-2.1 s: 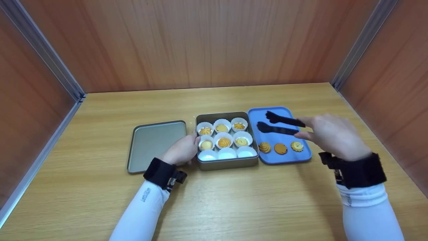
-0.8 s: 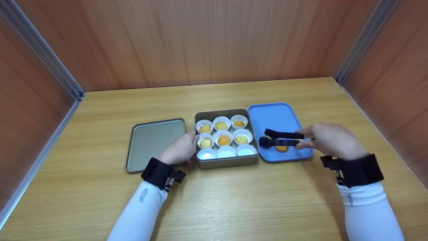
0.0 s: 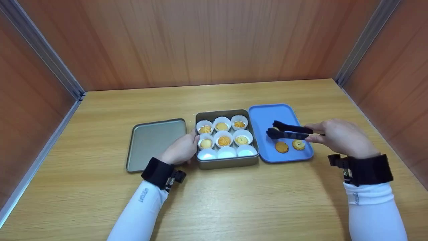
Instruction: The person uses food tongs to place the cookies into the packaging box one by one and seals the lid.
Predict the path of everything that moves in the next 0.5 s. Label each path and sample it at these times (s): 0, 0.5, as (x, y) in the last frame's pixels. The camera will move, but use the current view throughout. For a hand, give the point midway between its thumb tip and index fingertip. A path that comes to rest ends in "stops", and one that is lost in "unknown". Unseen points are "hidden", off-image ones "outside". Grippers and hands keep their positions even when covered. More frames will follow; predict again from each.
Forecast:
golden swirl cookie: (275, 130) (268, 119)

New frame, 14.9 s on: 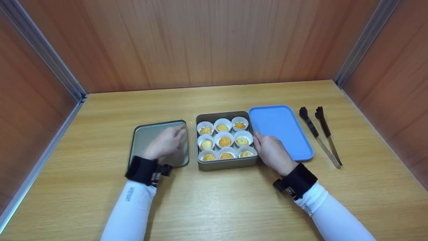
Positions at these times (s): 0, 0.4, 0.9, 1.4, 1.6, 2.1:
square metal box lid: (159, 146) (159, 146) (159, 146) (160, 144) (160, 143) (154, 111)
left hand: (180, 129) (134, 131) (130, 146) (128, 141) (131, 140) (123, 114)

